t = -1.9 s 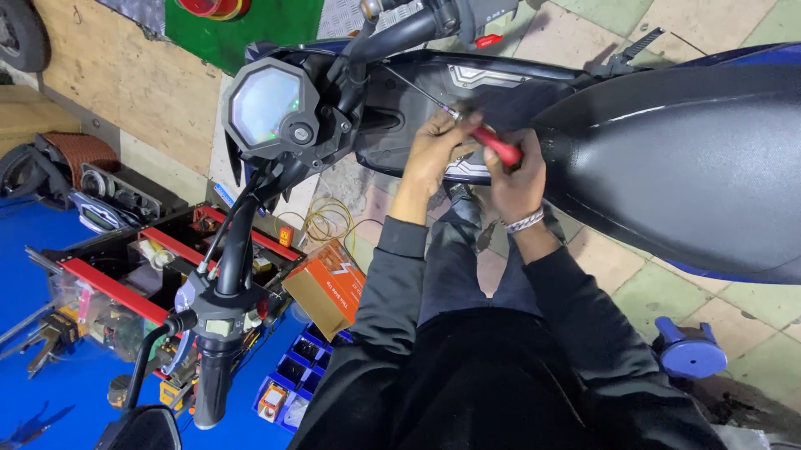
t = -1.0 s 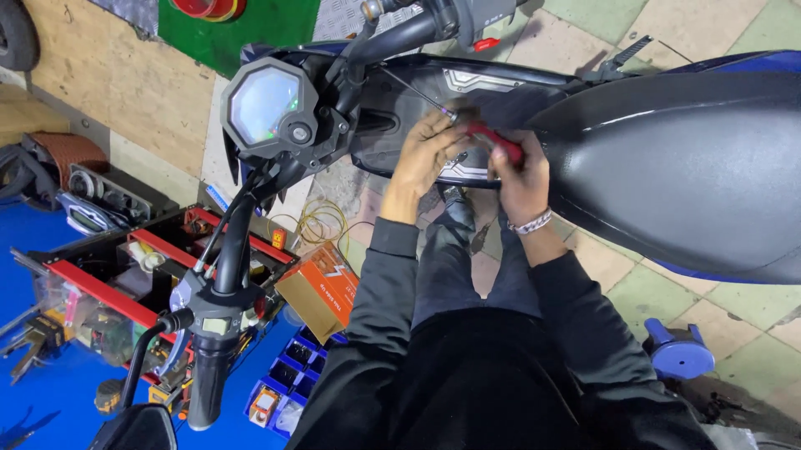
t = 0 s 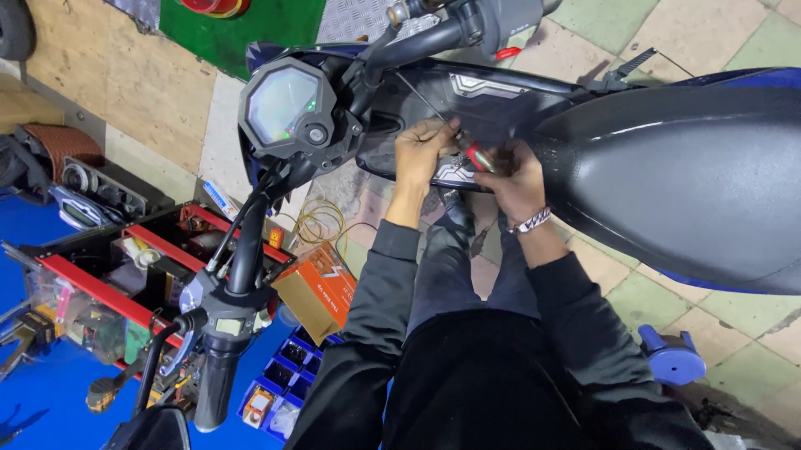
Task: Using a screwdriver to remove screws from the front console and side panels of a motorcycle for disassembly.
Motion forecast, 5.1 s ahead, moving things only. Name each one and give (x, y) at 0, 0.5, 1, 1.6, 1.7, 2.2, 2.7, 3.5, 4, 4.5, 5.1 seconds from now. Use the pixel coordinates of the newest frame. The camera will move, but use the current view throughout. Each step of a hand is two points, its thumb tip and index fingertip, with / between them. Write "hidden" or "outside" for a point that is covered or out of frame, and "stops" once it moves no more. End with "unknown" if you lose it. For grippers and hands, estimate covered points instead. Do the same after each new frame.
red-handled screwdriver: (466, 144) (454, 149) (480, 223) (459, 210) (444, 196) (421, 158) (413, 140) (413, 135) (423, 141) (431, 135) (421, 147)
left hand: (454, 126)/(450, 126) (393, 79)/(398, 71) (413, 143)/(418, 146) (437, 167)/(443, 172) (421, 156)/(428, 160) (397, 127)/(400, 114) (392, 119)/(392, 106) (399, 115)/(398, 112) (429, 137)/(419, 116) (433, 139)/(427, 121) (402, 119)/(397, 124)
right hand: (470, 173)/(490, 152) (446, 166)/(458, 150) (469, 230)/(478, 222) (468, 225)/(473, 210) (460, 213)/(464, 201) (430, 174)/(423, 178) (427, 158)/(418, 161) (431, 145)/(434, 153) (459, 153)/(446, 171) (469, 152)/(460, 149) (450, 161)/(450, 169)

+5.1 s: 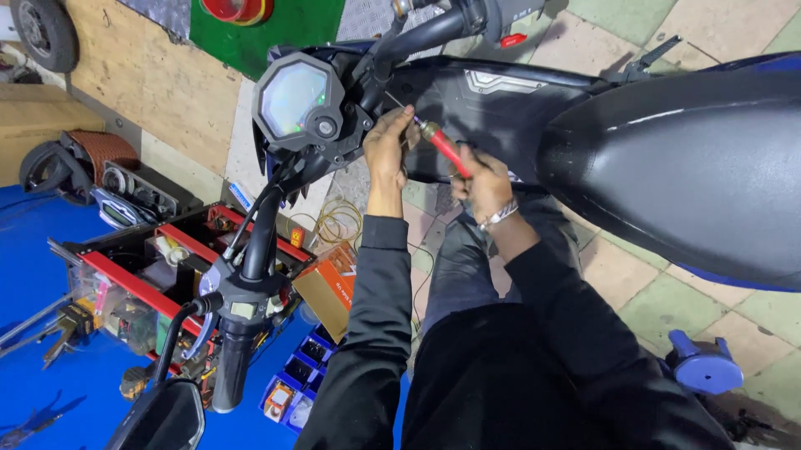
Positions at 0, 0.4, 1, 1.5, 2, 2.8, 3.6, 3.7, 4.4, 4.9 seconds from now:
red-handled screwdriver: (431, 132) (433, 129) (430, 132) (434, 136) (438, 128) (438, 130) (451, 167) (464, 186) (493, 196) (430, 135)
left hand: (412, 104)/(408, 110) (411, 95)/(412, 99) (409, 102)/(410, 102) (413, 104)/(411, 109) (413, 88)/(410, 97) (398, 92)/(401, 90) (393, 108)/(394, 108) (415, 130)/(417, 139) (432, 137)/(431, 138) (417, 123)/(417, 115)
right hand: (460, 146)/(461, 155) (481, 137)/(456, 150) (468, 133)/(451, 156) (428, 122)/(434, 138) (419, 124)/(424, 121) (420, 114)/(430, 111) (427, 158)/(439, 155) (445, 182)/(455, 181) (493, 212)/(497, 191) (440, 147)/(438, 134)

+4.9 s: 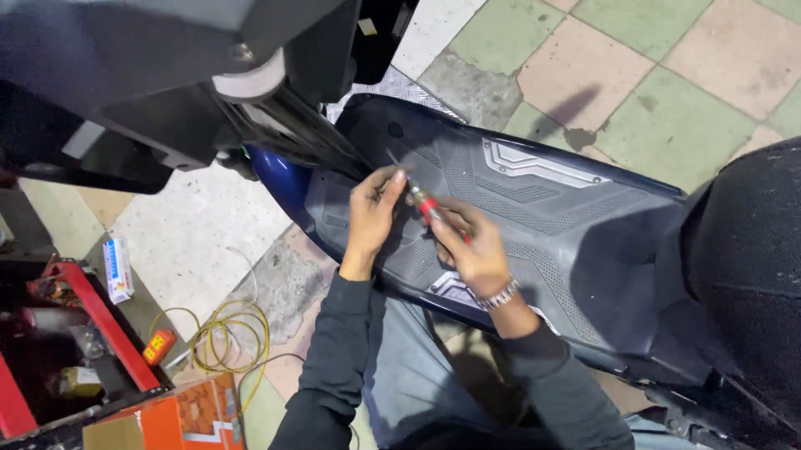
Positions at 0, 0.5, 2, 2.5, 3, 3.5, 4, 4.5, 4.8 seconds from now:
red-handled screwdriver: (422, 200) (402, 176) (408, 172) (414, 162) (416, 161) (416, 156) (421, 163) stops
left hand: (404, 173)/(405, 166) (395, 156)/(403, 156) (405, 150)/(407, 145) (412, 147)/(414, 144) (416, 147)/(418, 131) (414, 153)/(415, 130) (423, 151)/(417, 136) (419, 156)/(416, 134) (421, 159)/(420, 143)
right hand: (437, 220)/(437, 200) (412, 195)/(413, 181) (429, 177)/(417, 188) (419, 183)/(421, 164) (431, 182)/(429, 165) (431, 186)/(440, 161) (437, 189)/(444, 167) (451, 183)/(446, 180) (427, 195)/(433, 175)

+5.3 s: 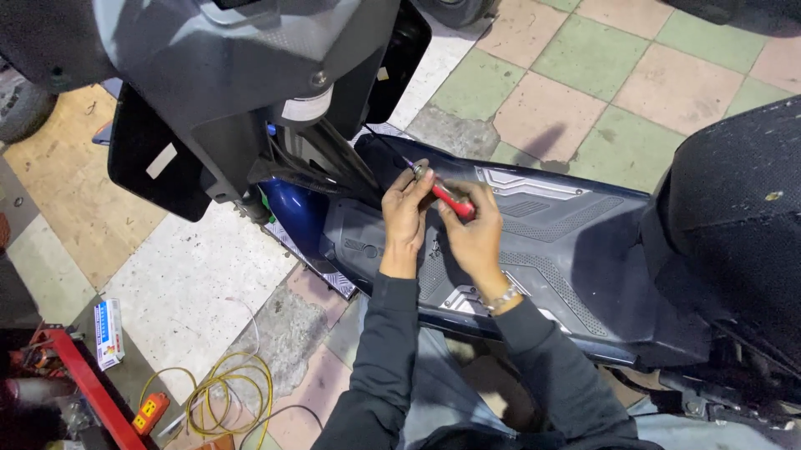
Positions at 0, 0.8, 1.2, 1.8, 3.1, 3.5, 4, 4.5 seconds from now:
red-handled screwdriver: (428, 183) (428, 178) (422, 178) (429, 173) (502, 265) (517, 249) (474, 191) (525, 83)
left hand: (431, 173)/(424, 160) (419, 166)/(423, 162) (400, 150)/(409, 154) (403, 152)/(407, 147) (434, 184)/(433, 187) (449, 208)/(438, 199) (449, 149)/(447, 128) (496, 28)/(500, 15)
right hand: (441, 201)/(450, 184) (443, 205)/(446, 192) (440, 201)/(440, 178) (442, 196)/(444, 183) (517, 288)/(521, 271) (528, 278)/(542, 261) (488, 218)/(498, 200) (549, 131)/(563, 109)

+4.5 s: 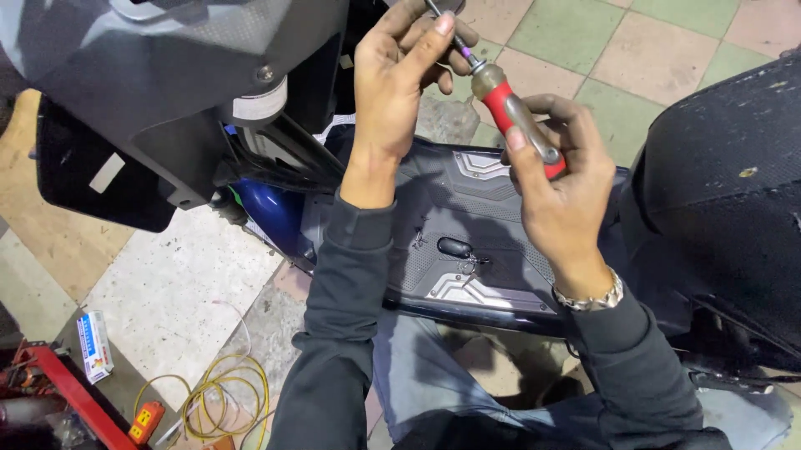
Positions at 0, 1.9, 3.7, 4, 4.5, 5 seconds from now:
red-handled screwdriver: (487, 81) (530, 25) (538, 11) (537, 1) outside (535, 12)
left hand: (451, 23)/(456, 7) (540, 1)/(523, 2) outside/(537, 10) outside outside outside
right hand: (515, 132)/(528, 107) (550, 89)/(573, 81) (569, 63)/(562, 40) (622, 28)/outside (592, 40)/outside (609, 73)/(565, 39)

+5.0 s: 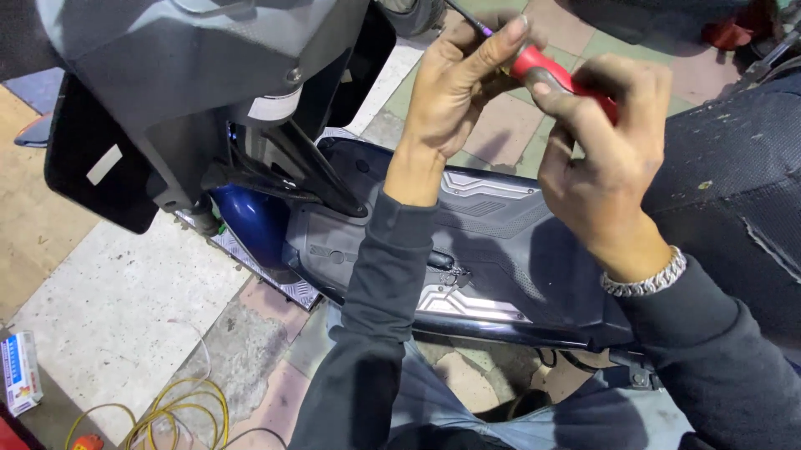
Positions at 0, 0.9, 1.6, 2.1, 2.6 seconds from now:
red-handled screwdriver: (518, 58) (518, 57) (519, 70) (519, 95) (497, 235)
left hand: (515, 37)/(520, 28) outside (444, 3)/outside outside unknown
right hand: (579, 112)/(545, 82) (548, 104)/(565, 60) (474, 27)/(489, 72) (501, 40)/(508, 40) (483, 205)/(486, 223)

